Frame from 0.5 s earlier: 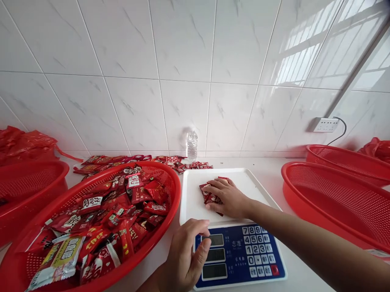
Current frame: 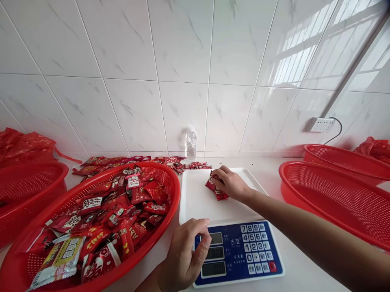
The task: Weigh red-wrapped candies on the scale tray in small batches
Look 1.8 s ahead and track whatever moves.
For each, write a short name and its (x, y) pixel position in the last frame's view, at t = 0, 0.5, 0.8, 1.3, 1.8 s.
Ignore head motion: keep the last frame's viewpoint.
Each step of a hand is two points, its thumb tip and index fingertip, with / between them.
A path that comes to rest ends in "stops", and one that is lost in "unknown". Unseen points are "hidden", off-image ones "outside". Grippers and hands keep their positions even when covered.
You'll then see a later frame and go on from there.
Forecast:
bunch of red-wrapped candies: (217, 186) (265, 165) (314, 178) (355, 225) (355, 225)
right hand: (214, 179)/(212, 178) (261, 157)/(260, 155) (306, 167)/(308, 168) (228, 206)/(216, 192) (270, 184)/(258, 175)

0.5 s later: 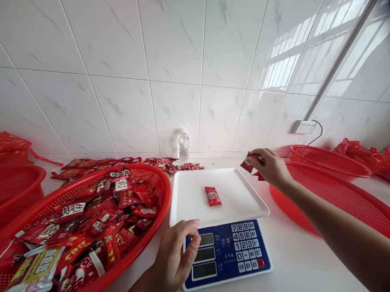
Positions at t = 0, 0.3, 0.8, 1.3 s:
bunch of red-wrapped candies: (253, 165) (298, 178) (332, 220) (332, 220)
right hand: (251, 159)/(250, 156) (292, 168)/(293, 168) (219, 207)/(207, 194) (259, 184)/(248, 176)

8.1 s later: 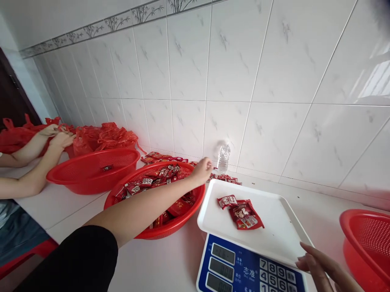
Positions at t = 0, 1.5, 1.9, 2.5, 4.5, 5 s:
left hand: (214, 170)/(215, 168) (194, 191)/(194, 188) (190, 200)/(193, 193) (202, 184)/(204, 183) (196, 187)/(189, 186) (197, 188)/(187, 188)

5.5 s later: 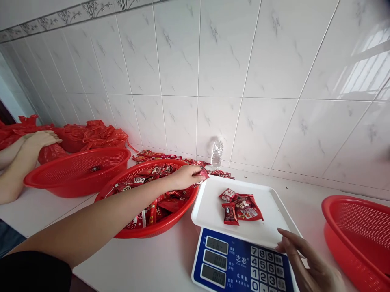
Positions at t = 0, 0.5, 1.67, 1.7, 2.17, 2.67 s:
bunch of assorted red candy packets: (247, 208) (247, 208) (247, 208) (247, 208) (246, 201) (242, 201)
red candy packet with large lettering: (202, 176) (215, 202) (211, 200) (211, 200) (211, 200) (217, 206)
left hand: (206, 178)/(199, 181) (224, 198)/(224, 192) (207, 236)/(210, 242) (208, 237)/(211, 243) (210, 248)/(213, 250) (210, 245)/(214, 247)
right hand: (285, 243)/(281, 236) (285, 242)/(278, 233) (247, 219)/(241, 211) (243, 218)/(236, 209) (233, 217)/(218, 210) (215, 220)/(214, 213)

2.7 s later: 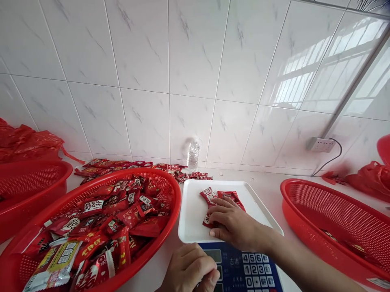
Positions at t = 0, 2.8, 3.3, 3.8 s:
bunch of assorted red candy packets: (228, 204) (291, 185) (332, 206) (350, 229)
right hand: (209, 235)/(206, 226) (284, 172)/(282, 164) (320, 197)/(323, 191) (234, 204)/(227, 189)

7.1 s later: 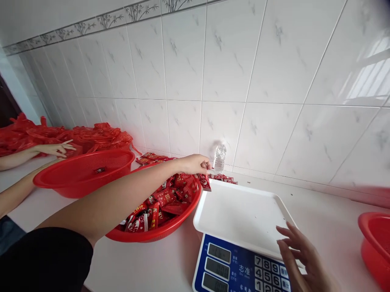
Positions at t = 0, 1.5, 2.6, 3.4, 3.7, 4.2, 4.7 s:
small red-wrapped candy: (205, 182) hidden (223, 209) (223, 209) (223, 209) (223, 209) hidden
square red packet with white print: hidden (255, 208) (260, 217) stops
pair of red candy packets: hidden hidden hidden (183, 179) (182, 176) (221, 185) (245, 217)
left hand: (209, 174)/(211, 173) (263, 215)/(252, 195) (183, 196)/(184, 193) (181, 182)/(185, 182) (179, 179)/(181, 178) (225, 188)/(224, 181) (263, 219)/(255, 199)
right hand: (283, 244)/(285, 225) (310, 249)/(386, 252) (297, 251)/(332, 233) (289, 247)/(305, 224) (290, 248)/(300, 226) (291, 242)/(298, 223) (287, 238)/(291, 219)

